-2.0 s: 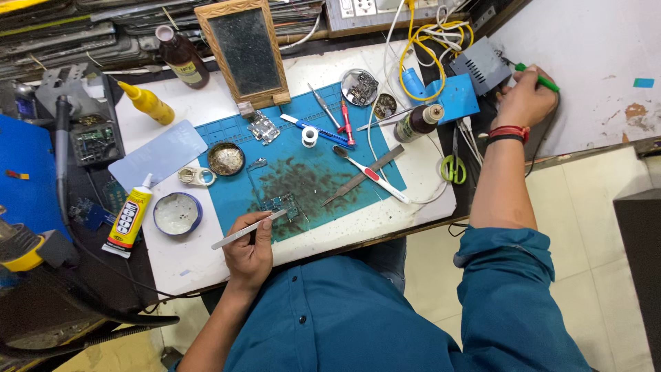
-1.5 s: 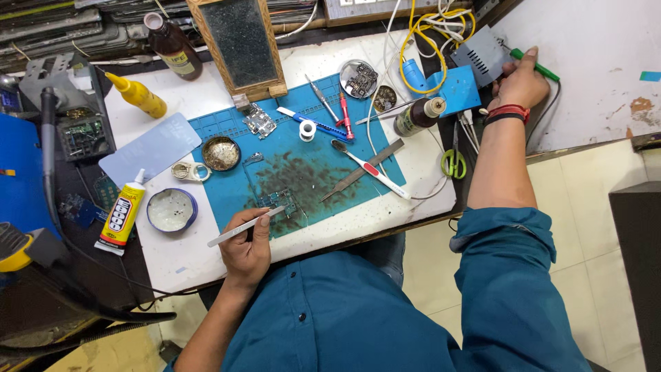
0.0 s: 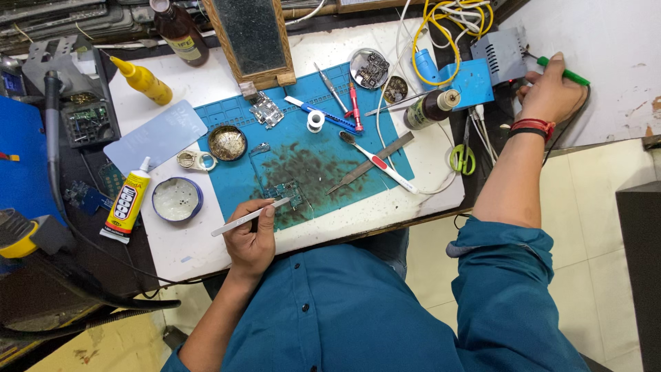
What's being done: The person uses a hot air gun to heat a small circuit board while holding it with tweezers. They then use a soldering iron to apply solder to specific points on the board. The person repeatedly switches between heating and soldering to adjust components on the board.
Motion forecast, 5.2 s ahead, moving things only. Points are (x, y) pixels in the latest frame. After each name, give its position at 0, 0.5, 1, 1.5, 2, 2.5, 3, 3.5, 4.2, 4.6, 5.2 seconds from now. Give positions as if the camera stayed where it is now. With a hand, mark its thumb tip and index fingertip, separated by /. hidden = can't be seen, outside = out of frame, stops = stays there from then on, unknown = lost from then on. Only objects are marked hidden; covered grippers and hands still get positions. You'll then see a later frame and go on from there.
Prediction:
metal tweezers: (250, 217) (248, 218) (274, 240) (344, 185) (339, 188) (339, 186) (338, 183) (342, 182) (342, 189) (275, 241) (208, 239)
black and yellow hot air gun: (23, 240) (23, 240) (23, 240) (23, 240) (23, 240) (23, 240) (23, 240) (23, 240) outside (233, 172) (232, 205)
green soldering iron: (564, 72) (536, 81) stops
left hand: (271, 207)/(272, 204) (269, 208)/(269, 205) (293, 233)/(284, 221) (276, 231)/(267, 220) (282, 225)/(277, 220) (280, 224)/(274, 211) (282, 208)/(263, 193) (231, 232)/(204, 226) (51, 280)/(30, 279) (224, 243)/(197, 231) (207, 293)/(184, 235)
right hand: (561, 52)/(538, 66) (556, 72)/(543, 82) (298, 231)/(294, 214) (324, 186)/(328, 174) (319, 187)/(320, 179) (320, 184)/(322, 175) (319, 183)/(323, 173) (323, 184)/(326, 172) (324, 191)/(325, 180) (283, 250)/(269, 246) (221, 263)/(195, 251)

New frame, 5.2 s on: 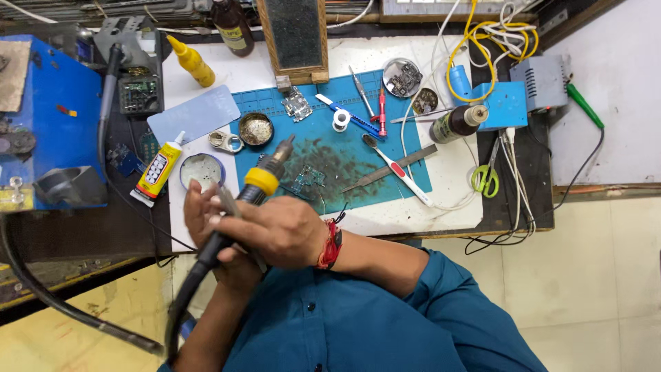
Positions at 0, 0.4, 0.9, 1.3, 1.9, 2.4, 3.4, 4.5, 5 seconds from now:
metal tweezers: (233, 212) (361, 199) (367, 191) (359, 193) (356, 195) (356, 196) (344, 195) stops
black and yellow hot air gun: (260, 182) (231, 208) (244, 175) (269, 135) (270, 143) stops
left hand: (228, 260)/(211, 205) (194, 224)/(186, 222) (212, 161)/(214, 169) (243, 85)/(242, 102) (254, 102)/(252, 116) stops
right hand: (241, 236)/(221, 220) (361, 198)/(347, 178) (353, 187)/(360, 175) (346, 192)/(351, 180) (341, 191)/(346, 184) (342, 192)/(347, 185) (331, 196)/(333, 187) stops

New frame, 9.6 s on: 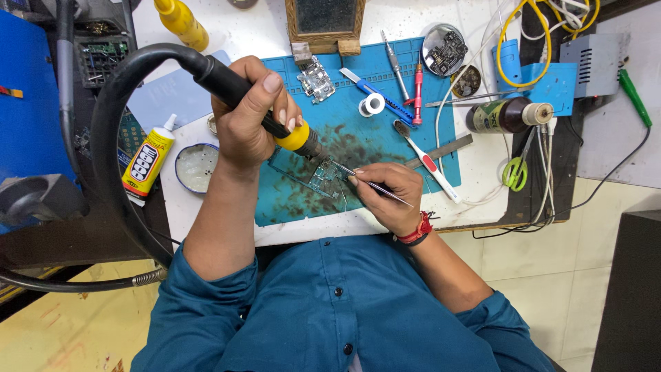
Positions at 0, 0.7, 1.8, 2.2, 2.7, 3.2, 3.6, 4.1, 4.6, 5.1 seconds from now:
metal tweezers: (373, 185) (373, 184) (374, 185) (382, 181) (385, 183) (386, 184) (386, 181) (391, 180) (394, 185) (388, 189)
black and yellow hot air gun: (293, 135) (292, 135) (292, 136) (272, 162) outside (3, 188) (7, 211) stops
left hand: (272, 79)/(269, 97) (271, 78)/(268, 95) (271, 78)/(268, 96) (188, 124)/(214, 145) outside (18, 275)/(67, 230) (236, 232)/(226, 225) (341, 209)/(298, 170) (318, 204)/(310, 169) (330, 203)/(320, 191)
right hand: (355, 181)/(358, 175) (356, 181)/(359, 175) (356, 181)/(360, 175) (363, 174)/(371, 168) (367, 178)/(374, 172) (367, 176)/(373, 171) (367, 175)/(373, 168) (371, 175)/(378, 167) (374, 181)/(378, 169) (368, 184)/(373, 177)

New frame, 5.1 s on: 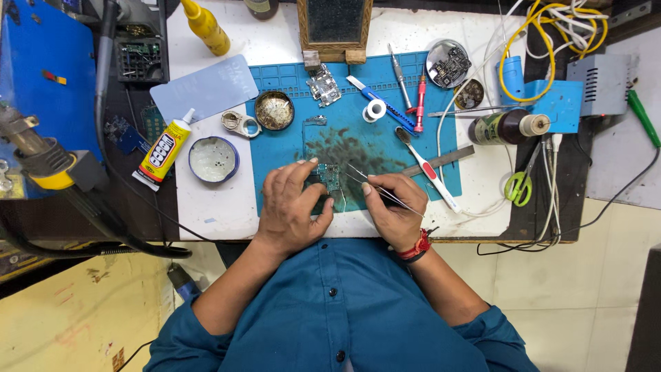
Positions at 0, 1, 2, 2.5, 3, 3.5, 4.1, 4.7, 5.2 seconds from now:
metal tweezers: (384, 191) (379, 191) (377, 192) (381, 192) (389, 191) (391, 193) (392, 191) (392, 187) (386, 205)
black and yellow hot air gun: (55, 174) (55, 174) (55, 174) (55, 174) (55, 174) (55, 174) (55, 174) (35, 164) (29, 157)
left hand: (330, 202)/(321, 189) (335, 205)/(325, 185) (334, 204)/(325, 185) (330, 203)/(324, 178) (289, 186)/(305, 152) (311, 191)/(319, 157) (327, 210)/(315, 181) (92, 207)/(77, 205) (83, 207)/(58, 203)
right hand: (366, 186)/(371, 179) (362, 186)/(365, 178) (359, 188)/(363, 178) (364, 187)/(368, 178) (372, 185)/(377, 176) (374, 188)/(380, 179) (376, 187)/(381, 177) (381, 185)/(382, 170) (367, 208)/(374, 190)

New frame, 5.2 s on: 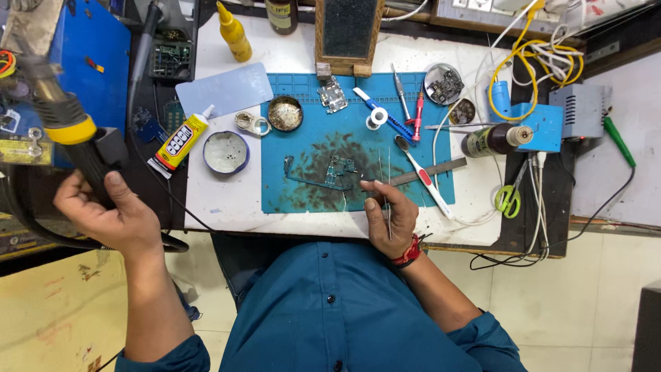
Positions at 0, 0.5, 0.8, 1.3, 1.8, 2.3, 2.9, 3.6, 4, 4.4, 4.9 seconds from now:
metal tweezers: (386, 196) (338, 216) (300, 171) (302, 188) (399, 195) (382, 180) (378, 188) stops
black and yellow hot air gun: (71, 131) (311, 164) (321, 163) (292, 165) (303, 135) (312, 128) stops
left hand: (111, 181)/(87, 178) (281, 214)/(266, 190) (296, 231)/(282, 215) (250, 207)/(243, 169) (302, 112)/(292, 122) (307, 81)/(293, 100) (307, 96)/(295, 113) stops
right hand: (369, 200)/(375, 182) (323, 225)/(319, 226) (305, 197)/(295, 183) (290, 218)/(293, 202) (395, 199)/(393, 176) (371, 181)/(375, 166) (365, 184)/(369, 176) stops

